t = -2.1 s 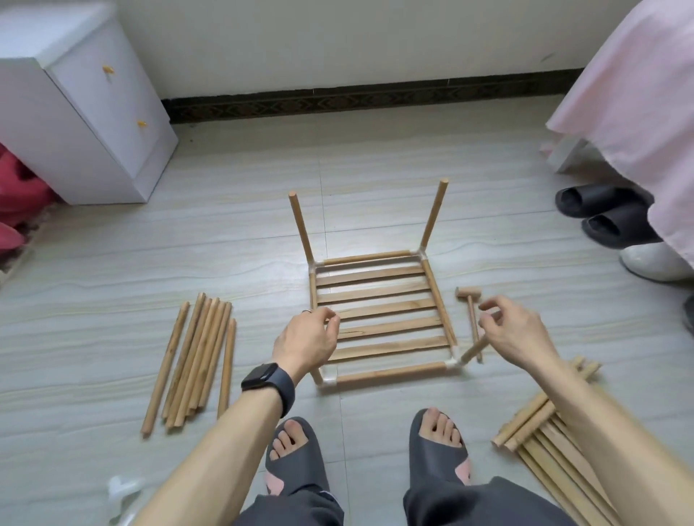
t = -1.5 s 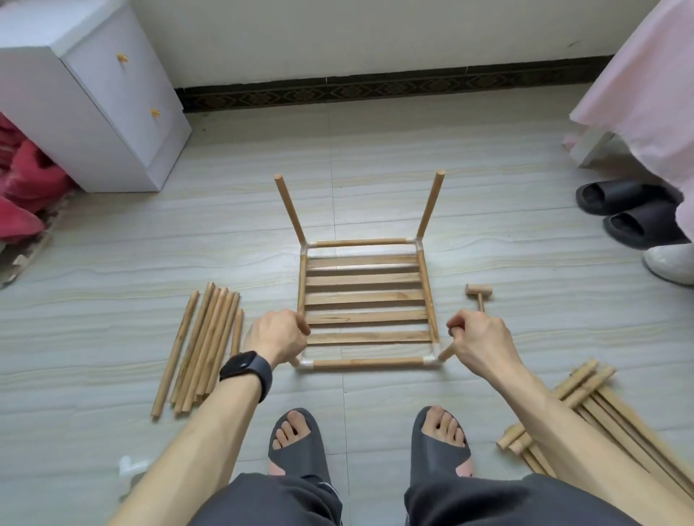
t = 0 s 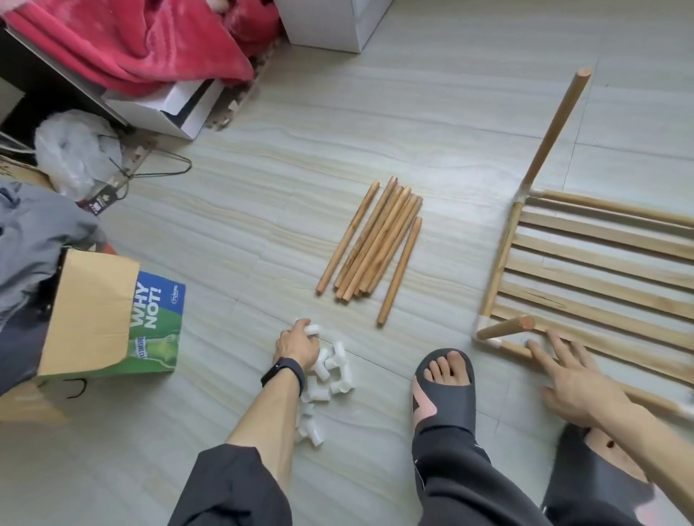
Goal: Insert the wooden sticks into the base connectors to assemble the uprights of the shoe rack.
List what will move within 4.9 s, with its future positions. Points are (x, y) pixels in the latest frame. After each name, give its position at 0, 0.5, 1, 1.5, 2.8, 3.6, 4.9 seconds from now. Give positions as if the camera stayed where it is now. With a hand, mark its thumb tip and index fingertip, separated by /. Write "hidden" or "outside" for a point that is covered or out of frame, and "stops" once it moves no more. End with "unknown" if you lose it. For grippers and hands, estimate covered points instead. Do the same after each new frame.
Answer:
white plastic corner connector: (311, 330) (361, 282) (618, 211) outside (613, 46) (601, 65) (601, 65)
left hand: (312, 336)/(310, 321) (369, 285)/(357, 271) (609, 210)/(595, 205) (691, 197)/outside (595, 46)/(595, 63) (594, 46)/(601, 58) (339, 377)/(343, 376)
right hand: (548, 385)/(532, 338) (537, 366)/(538, 331) (692, 218)/(665, 188) outside (594, 49)/(620, 43) (629, 55)/(623, 63) (487, 308)/(493, 331)

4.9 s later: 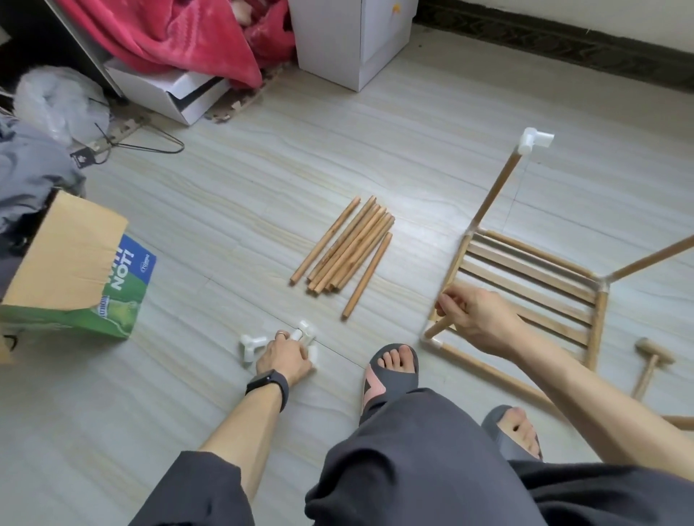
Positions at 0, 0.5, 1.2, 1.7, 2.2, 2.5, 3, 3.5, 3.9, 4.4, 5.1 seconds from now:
white plastic corner connector: (295, 337) (412, 242) (481, 265) (473, 286) (468, 293) (469, 296) (465, 307) hidden hidden hidden hidden
white plastic corner connector: hidden hidden hidden hidden hidden hidden hidden hidden hidden (317, 292) (693, 310)
left hand: (302, 356)/(305, 357) (398, 255)/(400, 257) (479, 254)/(477, 258) (493, 284)/(488, 285) (478, 305)/(479, 300) (482, 300)/(478, 300) (473, 312)/(469, 307) (329, 306)/(329, 299) (305, 348)/(302, 332) (337, 299)/(333, 288) (565, 282)/(592, 243)
right hand: (440, 297)/(443, 315) (463, 243)/(448, 234) (515, 259)/(501, 259) (499, 290)/(501, 295) (489, 299)/(490, 309) (487, 305)/(488, 317) (481, 317)/(486, 326) (447, 285)/(452, 256) (431, 288)/(440, 289) (416, 292)/(421, 278) outside/(693, 306)

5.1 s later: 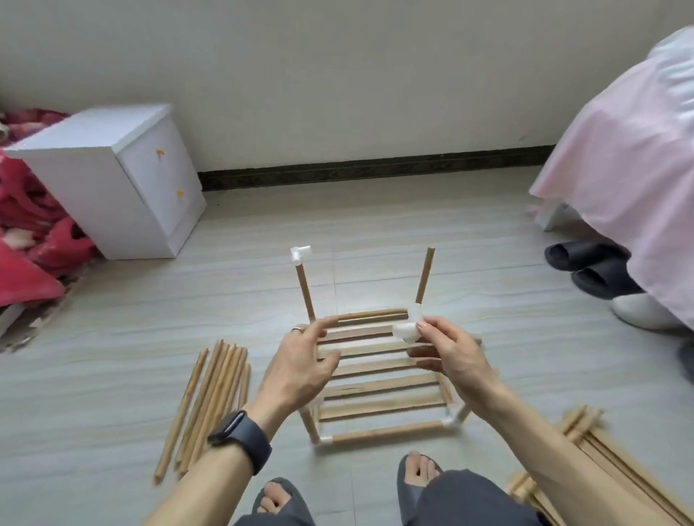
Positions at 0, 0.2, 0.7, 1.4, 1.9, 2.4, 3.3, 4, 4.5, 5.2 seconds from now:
white plastic corner connector: (409, 326) (489, 344) (495, 361) (487, 365) (491, 378) hidden hidden (489, 372) stops
white plastic corner connector: hidden hidden hidden hidden hidden hidden outside (226, 377) (315, 295) (397, 259)
left hand: (342, 348)/(342, 314) (329, 365)/(322, 352) (309, 378)/(328, 366) (310, 376)/(326, 363) (303, 385)/(322, 373) (255, 387)/(259, 384) outside (220, 369)/(250, 368) (303, 293)/(314, 309) (347, 251)/(348, 250)
right hand: (419, 322)/(409, 324) (501, 342)/(488, 344) (502, 357)/(495, 361) (493, 361)/(487, 375) (501, 373)/(493, 391) (446, 359)/(447, 343) (289, 404)/(283, 387) (264, 394)/(266, 365) (331, 297)/(335, 298) (401, 264)/(396, 258)

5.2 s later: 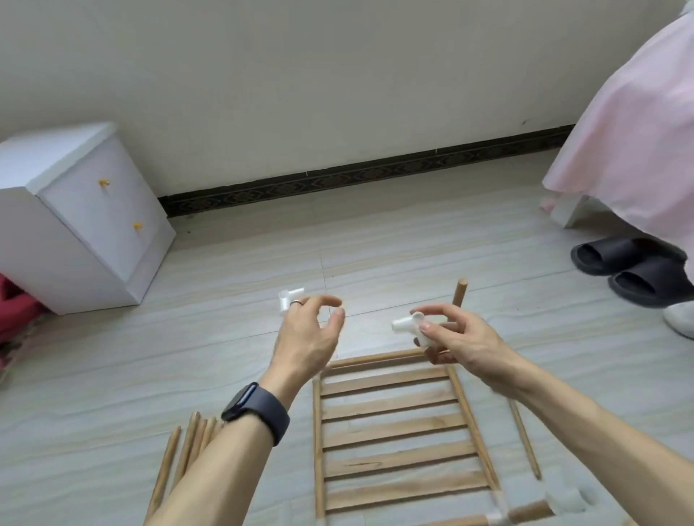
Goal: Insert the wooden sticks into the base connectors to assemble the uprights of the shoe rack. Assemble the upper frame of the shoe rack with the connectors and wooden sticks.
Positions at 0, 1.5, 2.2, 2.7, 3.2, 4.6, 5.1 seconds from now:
white plastic corner connector: (416, 326) (457, 275) (454, 275) (453, 278) (461, 277) stops
round wooden stick: (162, 479) (162, 479) (162, 479) (162, 479) (162, 479) (162, 479) (171, 495)
left hand: (342, 307)/(342, 303) (292, 332)/(290, 283) (295, 336)/(292, 284) (299, 338)/(294, 285) (297, 446)/(292, 426) outside outside
right hand: (419, 322)/(411, 313) (444, 269)/(455, 286) (463, 262)/(451, 279) (461, 262)/(449, 276) (529, 383)/(509, 392) outside/(258, 490) outside/(260, 518)

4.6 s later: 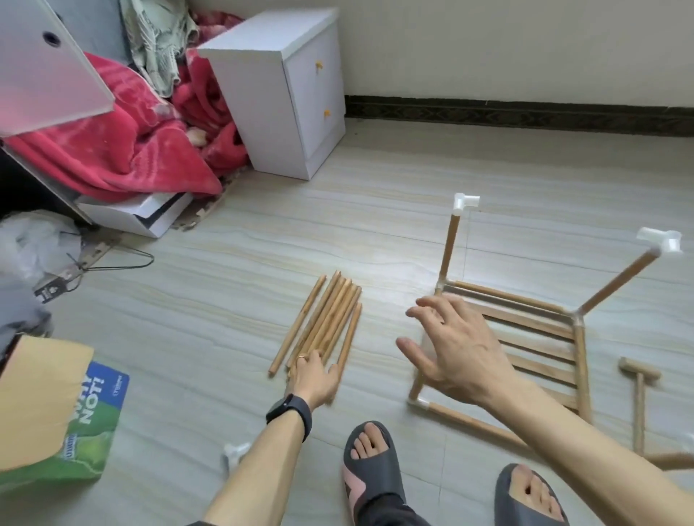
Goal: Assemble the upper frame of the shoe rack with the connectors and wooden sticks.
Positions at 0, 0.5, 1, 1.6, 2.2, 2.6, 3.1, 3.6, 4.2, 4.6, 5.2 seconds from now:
round wooden stick: (297, 325) (298, 322) (301, 322) (296, 325) (526, 300) (570, 389) (550, 387) (530, 395) (520, 390) (470, 385) (477, 375)
left hand: (334, 361)/(317, 352) (282, 366)/(274, 356) (288, 370)/(277, 367) (289, 374)/(274, 368) (421, 301)/(424, 297) (449, 324)/(443, 342) (435, 322)/(431, 337) (436, 324)/(430, 341) (519, 342)/(503, 333) outside/(681, 429) (687, 453)/(693, 413)
right hand: (401, 338)/(410, 315) (395, 340)/(395, 340) (396, 342)/(397, 339) (392, 342)/(394, 341) (531, 284)/(517, 307) (595, 391)/(591, 407) (573, 390)/(557, 396) (540, 401)/(516, 393) outside outside/(655, 422) outside/(655, 408)

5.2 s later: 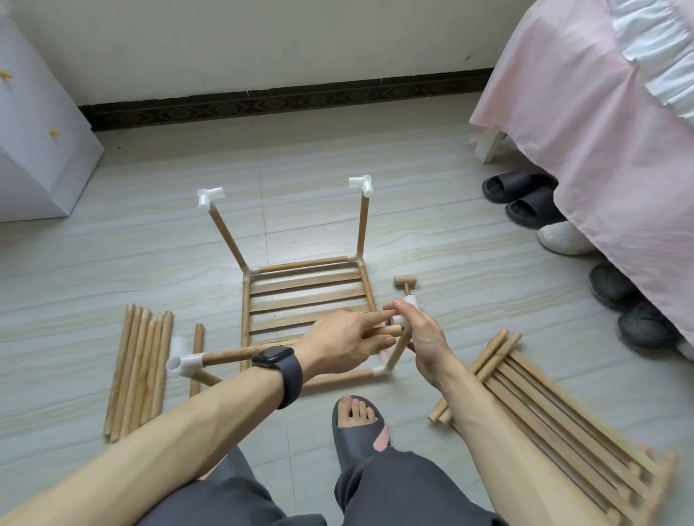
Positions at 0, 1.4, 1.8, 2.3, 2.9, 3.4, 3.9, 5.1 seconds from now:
white plastic corner connector: (406, 310) (401, 317) (400, 311) (391, 303) (389, 305) (389, 293) (402, 307) hidden
round wooden stick: (295, 344) (290, 348) (303, 337) (296, 329) (294, 326) (296, 322) (306, 339) (312, 332)
left hand: (394, 334)/(397, 303) (392, 332)/(399, 316) (313, 300)/(308, 301) (193, 319)/(205, 311) (194, 314)/(210, 309) (198, 315)/(205, 307) (204, 335)/(215, 326) (119, 419)/(105, 419)
right hand: (393, 301)/(379, 311) (390, 303)/(383, 318) (395, 294)/(382, 313) (376, 292)/(379, 310) (376, 303)/(381, 311) (381, 289)/(374, 301) (396, 301)/(401, 320) (174, 352)/(179, 363)

